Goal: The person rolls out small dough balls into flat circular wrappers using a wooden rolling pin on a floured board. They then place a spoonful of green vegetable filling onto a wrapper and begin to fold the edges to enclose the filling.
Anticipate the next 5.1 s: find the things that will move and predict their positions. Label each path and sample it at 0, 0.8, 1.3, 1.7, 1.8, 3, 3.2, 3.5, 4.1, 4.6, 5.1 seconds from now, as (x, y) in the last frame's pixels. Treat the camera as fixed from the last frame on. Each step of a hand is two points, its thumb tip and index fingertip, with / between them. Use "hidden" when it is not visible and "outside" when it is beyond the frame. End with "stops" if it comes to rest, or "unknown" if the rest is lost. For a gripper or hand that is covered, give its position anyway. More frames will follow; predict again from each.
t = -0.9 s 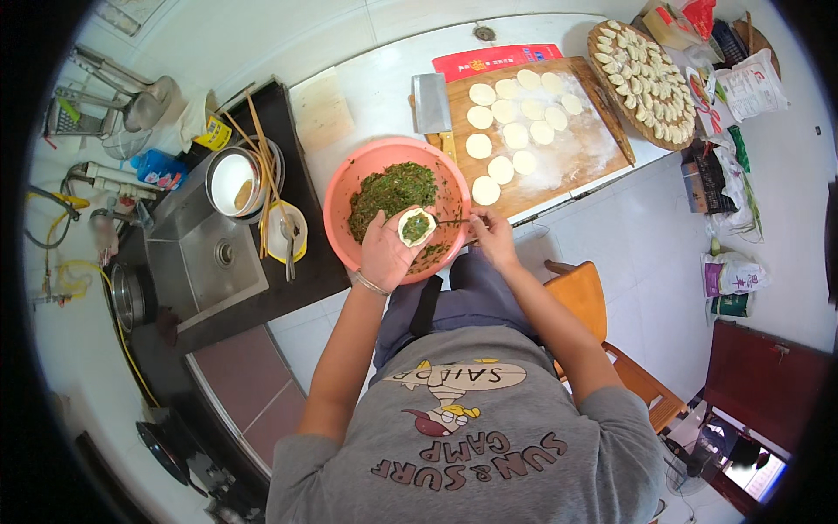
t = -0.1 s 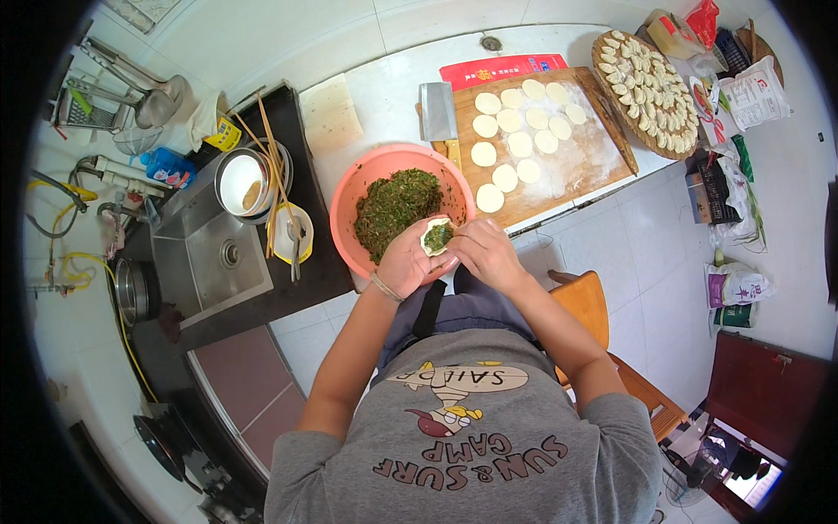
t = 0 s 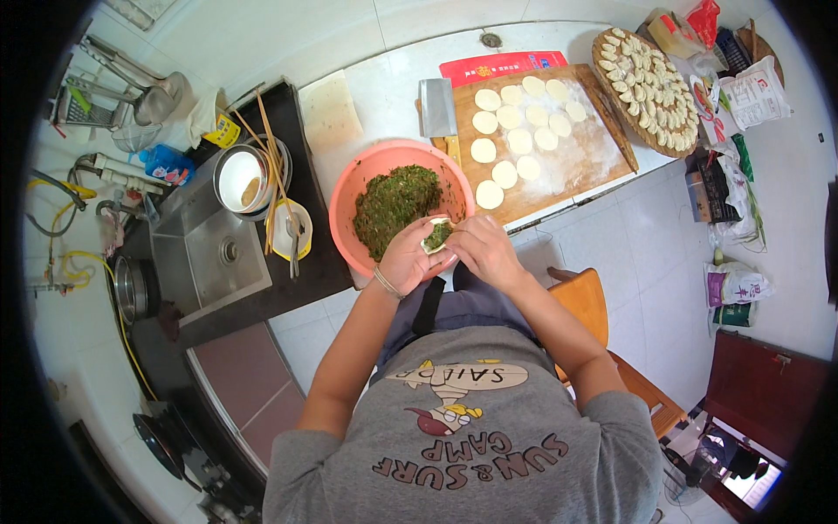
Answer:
thin metal filling spoon: hidden hidden hidden (473, 220) (473, 230) (472, 237) (475, 237) (473, 234) hidden hidden hidden
left hand: (426, 223)/(445, 217) (430, 224)/(449, 225) (428, 223)/(448, 223) (409, 215)/(438, 215) (409, 214)/(438, 213) (423, 220)/(445, 220) (421, 221)/(446, 222) (425, 222)/(447, 222) (432, 225)/(452, 227) stops
right hand: (454, 251)/(454, 244) (449, 243)/(451, 237) (447, 236)/(452, 228) (465, 224)/(468, 215) (462, 234)/(466, 226) (453, 237)/(456, 231) (454, 238)/(457, 231) (456, 235)/(456, 225) (454, 240)/(454, 235) stops

